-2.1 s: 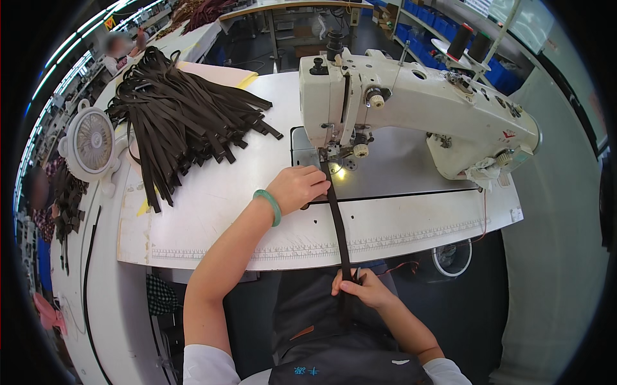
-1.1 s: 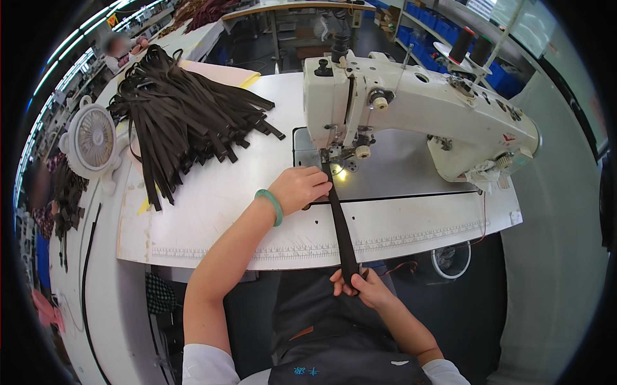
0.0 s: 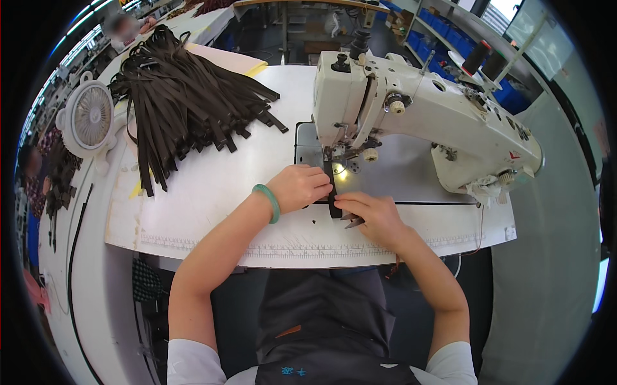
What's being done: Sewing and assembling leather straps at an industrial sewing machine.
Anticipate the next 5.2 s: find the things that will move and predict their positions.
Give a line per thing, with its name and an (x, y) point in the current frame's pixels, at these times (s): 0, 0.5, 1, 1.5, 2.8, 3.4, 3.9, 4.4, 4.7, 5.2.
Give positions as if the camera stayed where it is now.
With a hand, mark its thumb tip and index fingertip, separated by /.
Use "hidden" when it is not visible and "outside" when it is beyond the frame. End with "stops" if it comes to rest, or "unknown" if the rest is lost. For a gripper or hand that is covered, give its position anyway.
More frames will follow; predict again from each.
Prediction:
dark brown leather strap: (331, 183) (324, 134) (327, 132) (325, 133) (328, 157) (322, 134) (325, 132) (274, 110) stops
thread snips on red cord: (354, 221) (356, 203) (368, 206) (356, 205) (344, 200) (394, 224) (547, 171) (528, 190) (529, 190) (523, 190)
left hand: (317, 194)/(325, 187) (321, 191)/(326, 187) (315, 141)/(323, 128) (313, 148)/(323, 144) (310, 177)/(322, 169) (318, 153)/(322, 148) (320, 152)/(325, 147) (315, 164)/(305, 161) (317, 167)/(325, 164) (313, 170)/(324, 167)
right hand: (357, 217)/(341, 206) (354, 200)/(339, 192) (360, 192)/(347, 190) (358, 200)/(338, 180) (349, 192)/(341, 182) (389, 215)/(385, 203) (552, 150)/(554, 150) (541, 166)/(536, 167) (539, 166)/(535, 167) (536, 174)/(530, 169)

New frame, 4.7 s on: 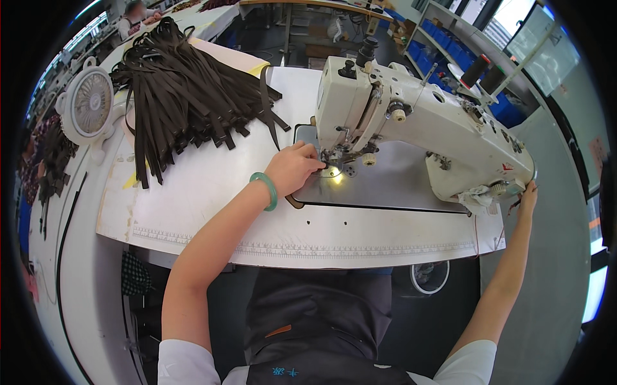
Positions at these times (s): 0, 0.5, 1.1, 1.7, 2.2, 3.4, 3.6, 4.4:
dark brown leather strap: (268, 111) (269, 110) (273, 111) (276, 110) (275, 111) (257, 144) (254, 141) (274, 283)
thread snips on red cord: (518, 201) (512, 201) (510, 203) (520, 199) (522, 195) (512, 203) (513, 204) (336, 230)
left hand: (312, 170)/(320, 167) (308, 172)/(319, 170) (306, 171)/(318, 167) (306, 170)/(318, 166) (306, 171)/(317, 167) (323, 202)/(322, 197) (322, 192)/(319, 188) (317, 300)/(322, 285)
right hand: (530, 178)/(525, 179) (526, 186)/(520, 181) (526, 185)/(521, 182) (532, 177)/(526, 179) (538, 174)/(536, 173) (527, 189)/(524, 188) (519, 196)/(515, 190) (332, 225)/(324, 218)

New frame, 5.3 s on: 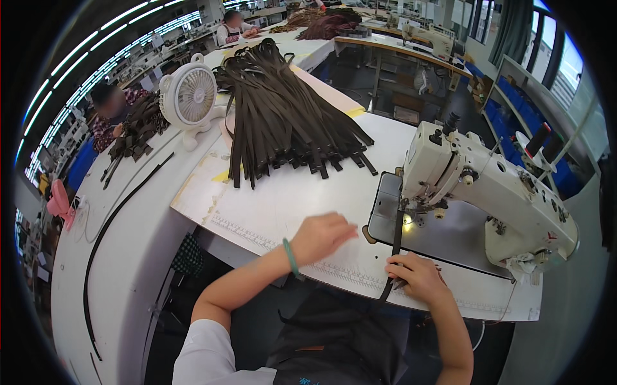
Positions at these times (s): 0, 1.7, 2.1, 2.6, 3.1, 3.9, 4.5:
dark brown leather strap: (394, 258) (394, 247) (395, 237) (395, 238) (393, 241) (394, 239) (399, 240)
dark brown leather strap: hidden (248, 89) (265, 225) (221, 252) (294, 295) (293, 282) (357, 268)
left hand: (350, 238)/(351, 230) (257, 91)/(259, 90) (309, 320)/(322, 322) (305, 315)/(314, 322) (287, 296)/(309, 293) (308, 268)/(314, 258) (386, 235)/(394, 229)

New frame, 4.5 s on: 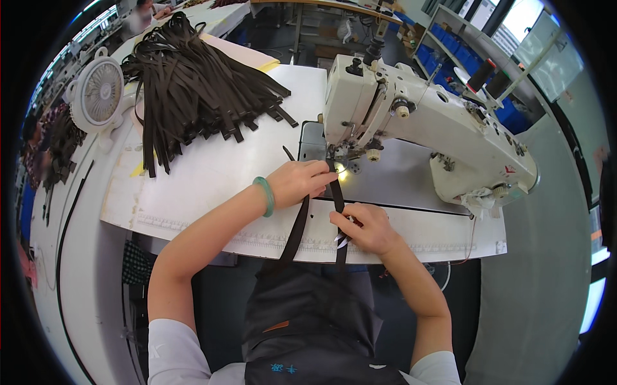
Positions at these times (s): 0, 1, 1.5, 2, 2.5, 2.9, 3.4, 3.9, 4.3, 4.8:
dark brown leather strap: (336, 191) (331, 183) (332, 180) (329, 182) (332, 180) (327, 183) (327, 175) (328, 166) (330, 153) (325, 131)
dark brown leather strap: (297, 231) (284, 229) (280, 226) (284, 229) (252, 228) (299, 229) (298, 233) (298, 234) (299, 234) (301, 221)
thread snips on red cord: (344, 238) (337, 234) (337, 234) (336, 236) (338, 235) (338, 237) (343, 238) (344, 208) (349, 201) (492, 194)
left hand: (320, 188)/(328, 180) (297, 178)/(313, 171) (278, 164)/(294, 154) (299, 193)/(299, 183) (295, 202)/(304, 203) (321, 193)/(324, 178) (323, 199)/(324, 178) (316, 191)/(323, 186) (318, 176)/(325, 170) (320, 159)/(325, 146)
right hand: (344, 227)/(335, 219) (337, 228)/(325, 217) (336, 228)/(328, 220) (335, 229)/(328, 222) (337, 228)/(330, 221) (338, 231)/(328, 222) (341, 230)/(335, 222) (346, 206)/(339, 198) (350, 197)/(343, 186) (491, 181)/(492, 171)

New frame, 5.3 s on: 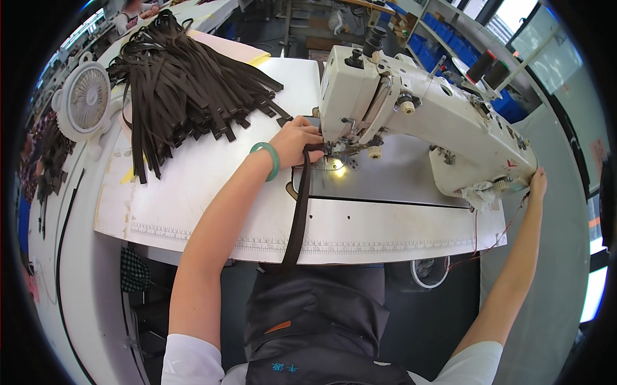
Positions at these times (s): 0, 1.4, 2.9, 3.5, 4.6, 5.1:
dark brown leather strap: (300, 217) (302, 204) (317, 228) (317, 227) (322, 232) (334, 232)
thread snips on red cord: (529, 191) (523, 199) (514, 197) (526, 189) (526, 198) (423, 205)
left hand: (318, 156)/(318, 144) (303, 133)/(311, 120) (314, 179)/(322, 161) (313, 181)/(323, 163) (313, 190)/(317, 187) (314, 201)/(323, 196)
right hand: (538, 166)/(537, 169) (533, 168)/(530, 172) (530, 177)/(525, 176) (538, 170)/(536, 170) (532, 191)/(526, 187) (420, 199)/(416, 195)

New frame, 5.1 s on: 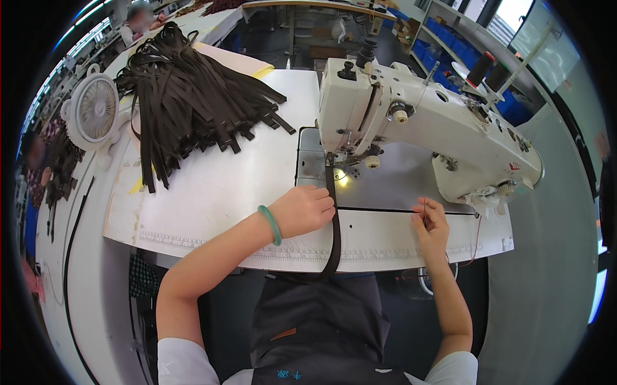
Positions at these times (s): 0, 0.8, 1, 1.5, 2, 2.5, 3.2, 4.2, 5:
dark brown leather strap: (319, 77) (299, 104) (300, 108) (136, 89) (98, 231) (73, 268) stops
dark brown leather strap: (335, 245) (332, 257) (332, 257) (331, 209) (354, 224) (332, 242) stops
thread snips on red cord: (426, 217) (327, 206) (310, 167) (336, 235) (362, 285) (337, 286) (351, 289) (347, 311) (348, 304)
left hand: (317, 215)/(325, 210) (302, 138)/(296, 135) (301, 147)/(297, 142) (132, 93)/(139, 90) unknown
right hand: (423, 211)/(419, 206) (329, 194)/(316, 192) (314, 167)/(304, 169) (328, 248)/(325, 250) (350, 278)/(339, 283) (338, 281)/(311, 276) (334, 297)/(324, 296) (330, 323)/(324, 324) (331, 315)/(324, 317)

